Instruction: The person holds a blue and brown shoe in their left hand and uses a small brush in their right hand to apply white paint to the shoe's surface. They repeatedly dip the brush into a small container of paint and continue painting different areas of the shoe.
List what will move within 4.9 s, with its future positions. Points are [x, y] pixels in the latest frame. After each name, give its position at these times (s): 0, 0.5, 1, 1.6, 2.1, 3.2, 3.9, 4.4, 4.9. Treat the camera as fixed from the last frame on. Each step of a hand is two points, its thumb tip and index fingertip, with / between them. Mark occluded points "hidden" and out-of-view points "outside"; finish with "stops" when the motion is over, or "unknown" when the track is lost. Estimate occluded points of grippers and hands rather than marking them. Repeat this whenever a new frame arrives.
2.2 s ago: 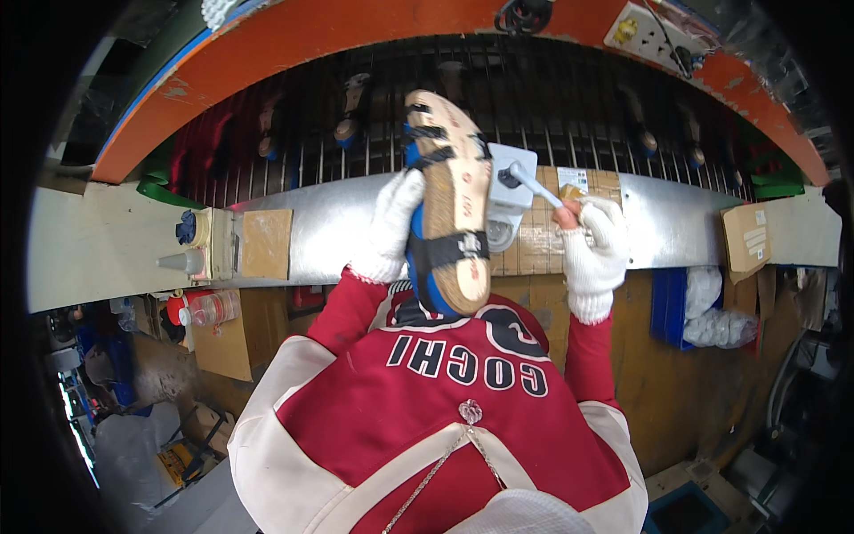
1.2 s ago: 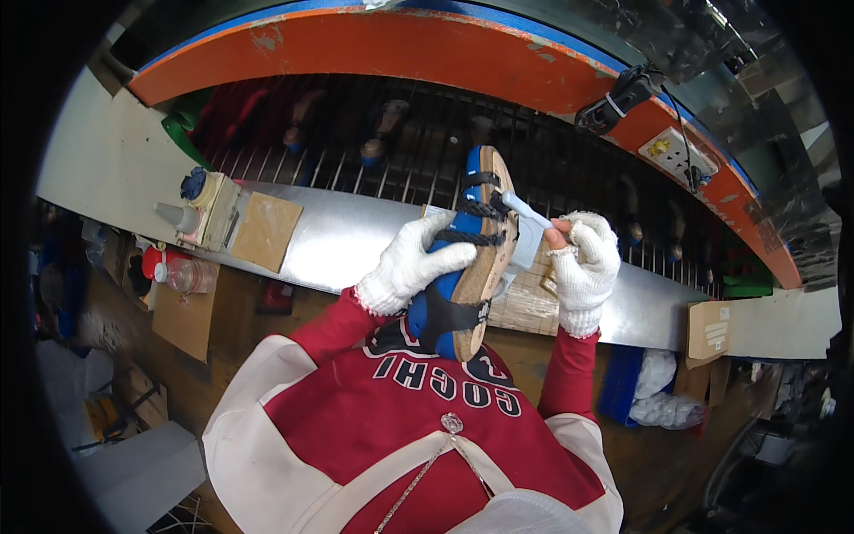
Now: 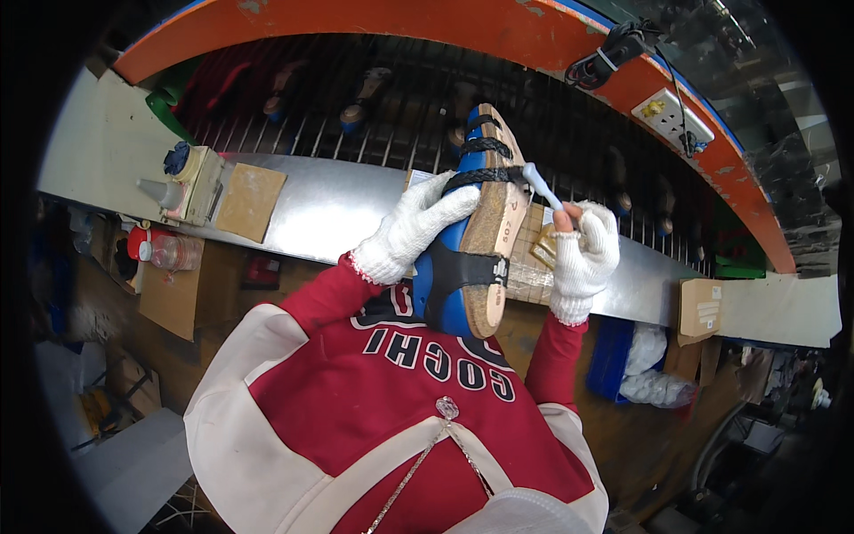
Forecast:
blue and brown shoe with black straps: [475, 223] [454, 211] [452, 203] [448, 190] [455, 195] [434, 194] [434, 190] [429, 207] [425, 242]
small light-blue brush: [543, 188] [502, 212] [503, 211] [498, 233] [511, 220] [501, 245] [501, 227] [480, 205] [456, 216]
left hand: [470, 189]/[482, 181] [451, 187]/[453, 175] [455, 181]/[451, 165] [459, 168]/[454, 150] [459, 169]/[456, 155] [431, 155]/[435, 156] [425, 149]/[436, 156] [460, 196]/[469, 178] [422, 236]/[452, 264]
right hand: [547, 220]/[560, 213] [515, 237]/[526, 230] [516, 235]/[531, 224] [515, 251]/[526, 237] [524, 246]/[532, 236] [512, 261]/[522, 246] [518, 242]/[527, 228] [496, 221]/[503, 204] [479, 222]/[487, 203]

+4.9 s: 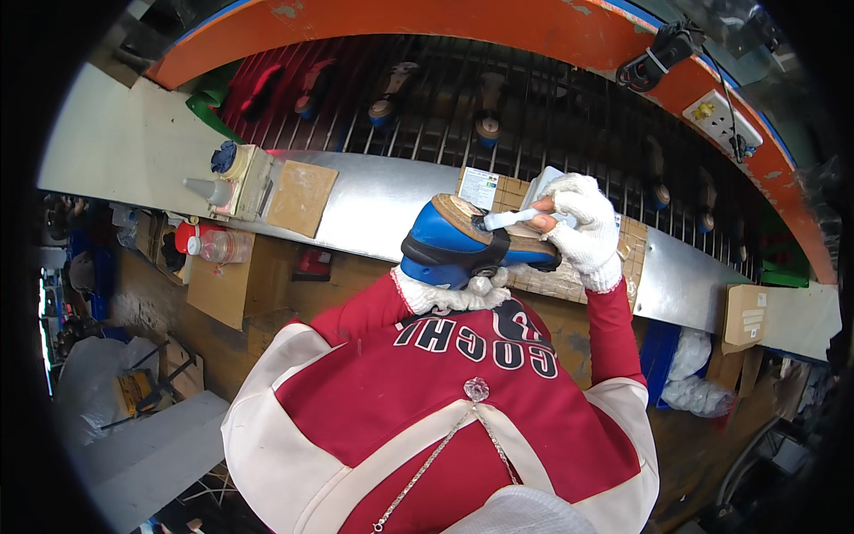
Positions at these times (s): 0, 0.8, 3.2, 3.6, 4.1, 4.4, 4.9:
blue and brown shoe with black straps: [478, 242] [497, 191] [613, 195] [436, 229] [434, 239] [435, 241] [444, 241]
small light-blue brush: [508, 218] [559, 134] [669, 192] [479, 191] [436, 195] [449, 207] [429, 199]
left hand: [474, 236]/[504, 264] [475, 159]/[504, 160] [484, 184]/[494, 184] [396, 197]/[429, 194] [393, 216]/[425, 210] [396, 215]/[428, 211] [410, 212]/[436, 215]
right hand: [531, 224]/[540, 206] [571, 168]/[579, 166] [644, 211]/[643, 200] [482, 222]/[491, 215] [445, 198]/[445, 193] [460, 212]/[455, 203] [444, 212]/[441, 200]

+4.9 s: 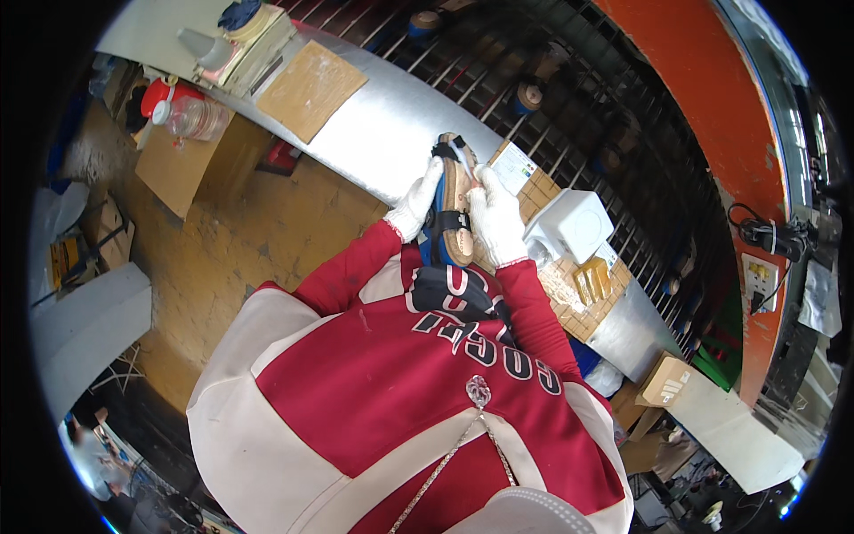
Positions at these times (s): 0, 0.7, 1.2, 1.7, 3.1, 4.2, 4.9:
blue and brown shoe with black straps: [451, 203] [455, 203] [456, 202] [445, 190] [341, 72] [591, 268] [591, 272]
small light-blue brush: [466, 160] [473, 162] [480, 161] [476, 151] [535, 252] [622, 284] [640, 275]
left hand: [433, 159]/[452, 170] [444, 161]/[457, 172] [440, 160]/[459, 170] [412, 149]/[452, 156] [351, 129]/[356, 69] [587, 251]/[615, 246] [578, 254]/[608, 265]
right hand: [476, 183]/[476, 167] [484, 189]/[485, 167] [520, 177]/[505, 166] [500, 161]/[498, 143] [536, 269]/[543, 268] [613, 311]/[626, 306] [634, 300]/[652, 299]

